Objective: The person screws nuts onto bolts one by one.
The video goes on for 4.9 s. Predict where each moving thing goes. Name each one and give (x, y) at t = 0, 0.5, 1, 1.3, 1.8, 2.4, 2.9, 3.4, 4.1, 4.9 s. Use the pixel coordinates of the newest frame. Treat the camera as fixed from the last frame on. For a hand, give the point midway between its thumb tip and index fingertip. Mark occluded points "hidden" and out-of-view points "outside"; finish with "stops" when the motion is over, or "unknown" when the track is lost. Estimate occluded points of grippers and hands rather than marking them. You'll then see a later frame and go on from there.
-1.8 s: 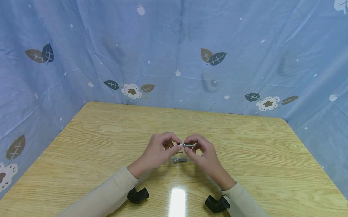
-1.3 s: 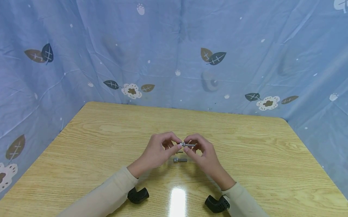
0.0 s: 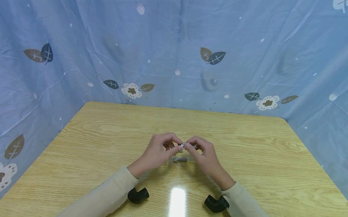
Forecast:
long silver bolt: (188, 146) (188, 145) (188, 146) (188, 146) (188, 146) (188, 147) (188, 146) (188, 146) (188, 147) (183, 139)
silver hex nut: (184, 146) (184, 145) (184, 145) (184, 145) (184, 145) (184, 146) (184, 145) (183, 146) (183, 147) (178, 139)
left hand: (184, 147) (183, 147) (183, 147) (184, 147) (183, 147) (184, 148) (184, 147) (184, 147) (184, 148) (178, 141)
right hand: (186, 147) (186, 146) (186, 146) (186, 147) (186, 146) (186, 146) (185, 147) (185, 147) (184, 147) (191, 141)

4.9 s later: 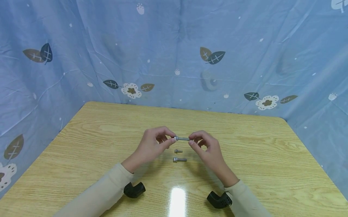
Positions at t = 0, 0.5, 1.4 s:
right hand: (191, 141) (190, 143) (185, 147)

